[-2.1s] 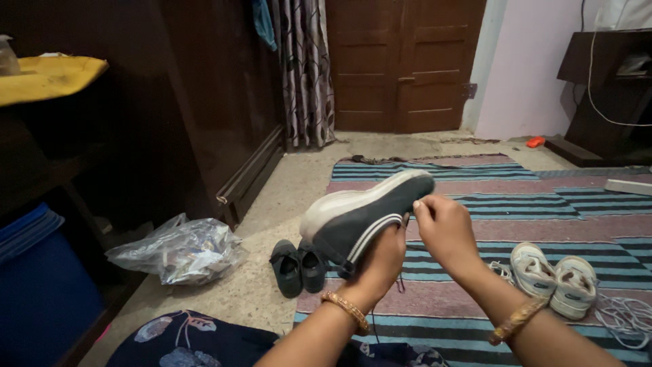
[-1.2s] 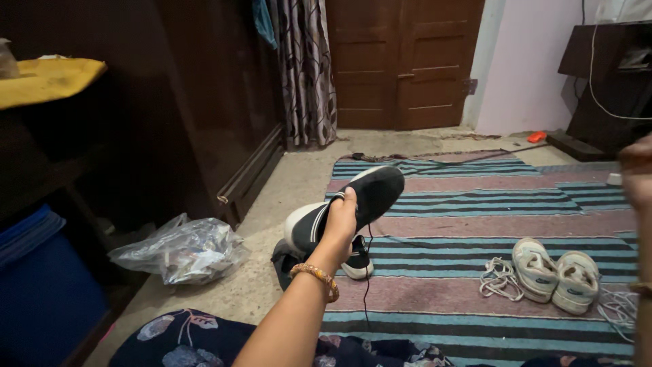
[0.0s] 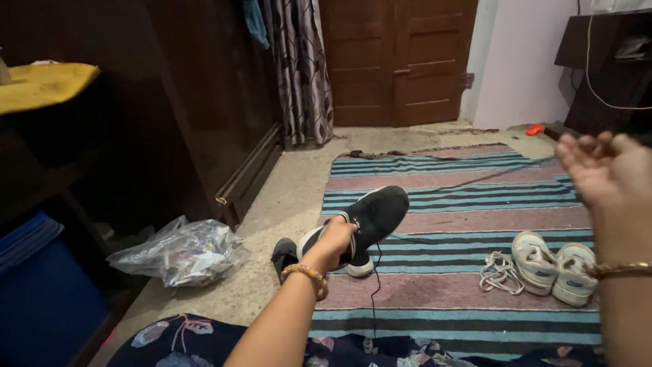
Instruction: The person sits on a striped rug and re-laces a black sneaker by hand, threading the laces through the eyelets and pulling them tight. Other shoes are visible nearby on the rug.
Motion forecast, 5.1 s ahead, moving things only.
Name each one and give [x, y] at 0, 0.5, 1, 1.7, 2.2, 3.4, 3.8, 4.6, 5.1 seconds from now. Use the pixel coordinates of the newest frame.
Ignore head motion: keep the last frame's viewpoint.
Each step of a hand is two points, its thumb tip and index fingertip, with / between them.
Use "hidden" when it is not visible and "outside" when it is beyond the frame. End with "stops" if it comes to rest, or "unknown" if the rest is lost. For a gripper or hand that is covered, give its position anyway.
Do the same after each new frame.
black sneaker with white sole: [365, 221] [386, 203] [390, 203] [373, 200] [350, 207] [375, 215] [379, 218] stops
black shoelace: [469, 183] [392, 247] [398, 250] [410, 207] [451, 159] [395, 255] [394, 258] [394, 261] [393, 264]
left hand: [356, 226]/[360, 222] [356, 193]/[379, 191] [341, 180]/[390, 188] [354, 192]/[369, 187] [347, 214]/[341, 205] [378, 232]/[371, 211] [382, 233]/[372, 215] stops
right hand: [620, 142]/[605, 138] [454, 187]/[451, 196] [397, 221]/[408, 225] [436, 187]/[440, 190] [572, 125]/[568, 127] [394, 215]/[391, 211] [389, 217]/[388, 217] [386, 224]/[388, 222] [386, 226]/[387, 221]

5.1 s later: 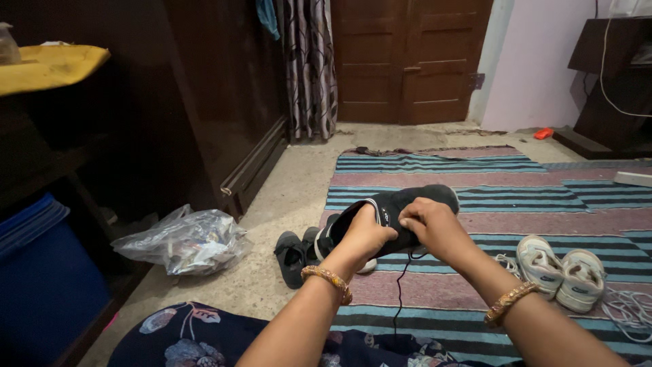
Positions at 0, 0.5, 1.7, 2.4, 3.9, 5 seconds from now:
black sneaker with white sole: [392, 217] [393, 215] [388, 210] [388, 220] [397, 219] [345, 181]
black shoelace: [409, 261] [411, 259] [402, 259] [403, 269] [403, 276] [417, 181]
left hand: [396, 234]/[387, 213] [395, 231]/[386, 216] [393, 226]/[379, 213] [386, 224]/[380, 217] [396, 230]/[385, 214] [337, 190]/[334, 174]
right hand: [403, 222]/[403, 218] [402, 221]/[400, 215] [402, 230]/[400, 216] [404, 236]/[398, 226] [405, 238]/[400, 227] [510, 121]/[498, 130]

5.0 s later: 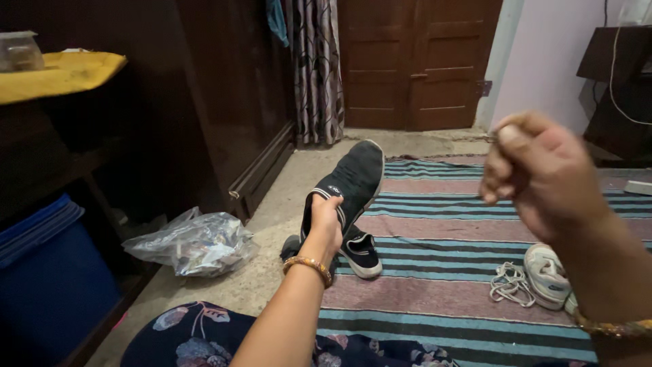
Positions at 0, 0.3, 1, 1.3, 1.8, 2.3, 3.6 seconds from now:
black sneaker with white sole: [348, 189] [359, 184] [387, 189] [357, 191] [366, 196] [399, 216] [409, 210]
black shoelace: [418, 189] [387, 252] [405, 249] [440, 171] [475, 186] [400, 266] [412, 268]
left hand: [341, 197]/[338, 182] [338, 183]/[353, 175] [350, 176]/[385, 173] [332, 178]/[359, 175] [340, 183]/[360, 182] [373, 192]/[387, 199] [389, 195]/[397, 209]
right hand: [506, 132]/[495, 140] [410, 218]/[412, 228] [418, 201]/[416, 204] [536, 133]/[523, 138] [637, 115]/[620, 113] [419, 200]/[413, 191] [418, 204]/[418, 207]

